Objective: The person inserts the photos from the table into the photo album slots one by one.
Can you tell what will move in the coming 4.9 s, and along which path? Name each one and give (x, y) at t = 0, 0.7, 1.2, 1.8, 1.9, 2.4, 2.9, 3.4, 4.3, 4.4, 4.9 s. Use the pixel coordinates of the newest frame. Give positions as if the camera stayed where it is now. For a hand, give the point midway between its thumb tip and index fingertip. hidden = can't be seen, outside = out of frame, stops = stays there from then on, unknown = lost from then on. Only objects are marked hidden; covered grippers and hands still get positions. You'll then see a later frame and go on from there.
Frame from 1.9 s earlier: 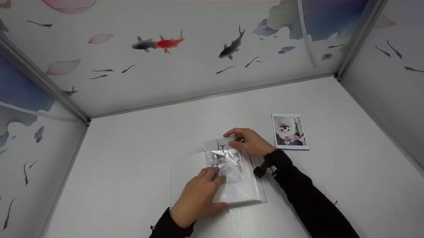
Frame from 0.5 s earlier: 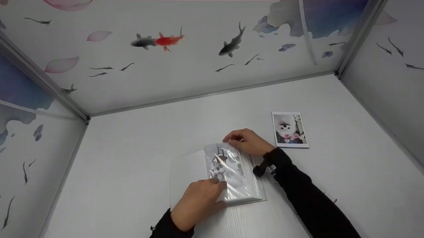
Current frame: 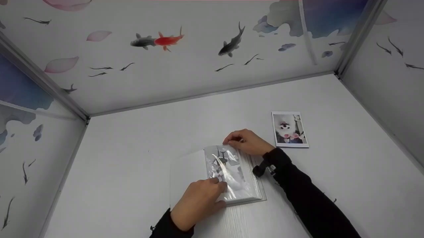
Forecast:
left hand: (225, 197) (225, 198) (226, 197) (227, 197) (227, 197) (227, 196) (226, 197) (227, 196) (229, 195) (232, 196) (249, 195)
right hand: (229, 144) (227, 149) (227, 152) (231, 151) (231, 152) (231, 150) (233, 148) (233, 146) (241, 151) stops

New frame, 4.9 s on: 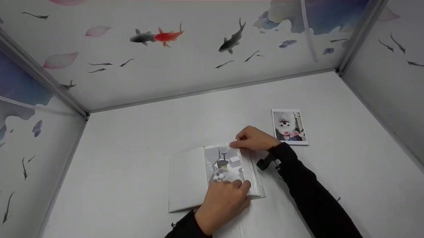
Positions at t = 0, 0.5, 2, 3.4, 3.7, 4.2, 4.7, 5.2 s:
left hand: (248, 192) (244, 186) (179, 198) (224, 192) (226, 189) stops
right hand: (240, 148) (240, 147) (237, 148) (237, 147) (238, 145) (264, 123) (287, 119) (292, 118)

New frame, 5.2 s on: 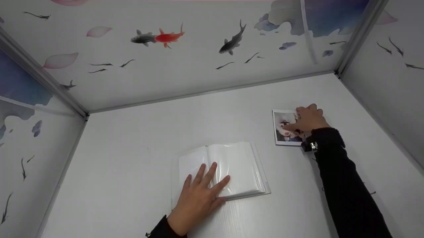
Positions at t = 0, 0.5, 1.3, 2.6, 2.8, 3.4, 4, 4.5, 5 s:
white dog photo: (290, 128) (290, 128) (284, 127) (286, 121) (286, 121) (287, 116) (299, 102) (293, 98) (281, 92)
right hand: (291, 119) (292, 120) (302, 129) (295, 120) (295, 120) (297, 114) (312, 98) (302, 100) (285, 110)

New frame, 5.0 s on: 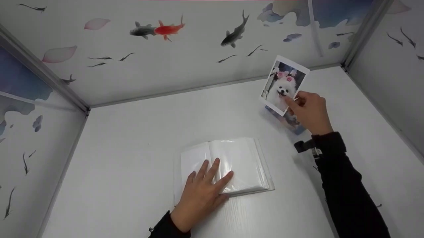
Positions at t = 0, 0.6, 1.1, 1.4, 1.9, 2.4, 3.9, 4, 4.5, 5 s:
white photo album with clear sleeves: (220, 168) (229, 168) stops
white dog photo: (284, 86) (260, 92) (231, 101) (217, 108) (208, 115) (208, 117) (202, 118) (202, 119) (205, 120) (206, 122)
left hand: (233, 184) (242, 184) (225, 168) (217, 165) stops
right hand: (289, 104) (265, 112) (240, 122) (227, 126) (219, 130) (219, 132) (213, 135) (214, 135) (215, 136) (220, 137)

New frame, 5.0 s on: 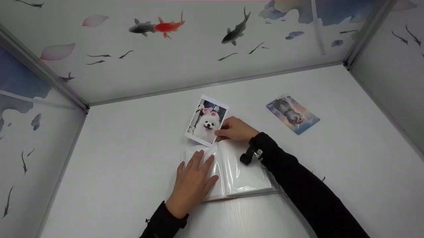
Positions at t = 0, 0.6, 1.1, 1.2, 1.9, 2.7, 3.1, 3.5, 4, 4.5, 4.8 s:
white dog photo: (207, 121) (203, 126) (202, 130) (202, 129) (201, 132) (200, 139) (201, 140) (201, 143) (201, 145) (202, 147) (202, 149)
left hand: (218, 167) (218, 167) (218, 167) (218, 167) (218, 168) (217, 167) (218, 167) (218, 172) (218, 187) stops
right hand: (220, 136) (220, 138) (220, 139) (220, 139) (218, 139) (215, 133) (212, 124) (213, 127) (213, 128) stops

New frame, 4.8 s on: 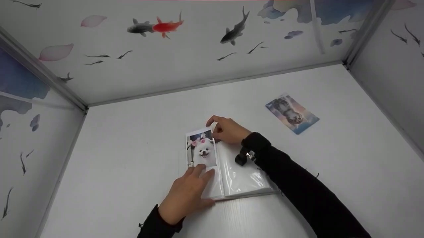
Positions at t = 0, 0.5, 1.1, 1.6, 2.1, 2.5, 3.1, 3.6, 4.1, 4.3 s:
white dog photo: (201, 149) (201, 152) (201, 156) (201, 158) (201, 160) (201, 162) (202, 166) (202, 171) stops
right hand: (213, 132) (212, 134) (212, 137) (212, 138) (213, 139) (213, 140) (213, 144) (212, 146) (215, 142) (228, 131)

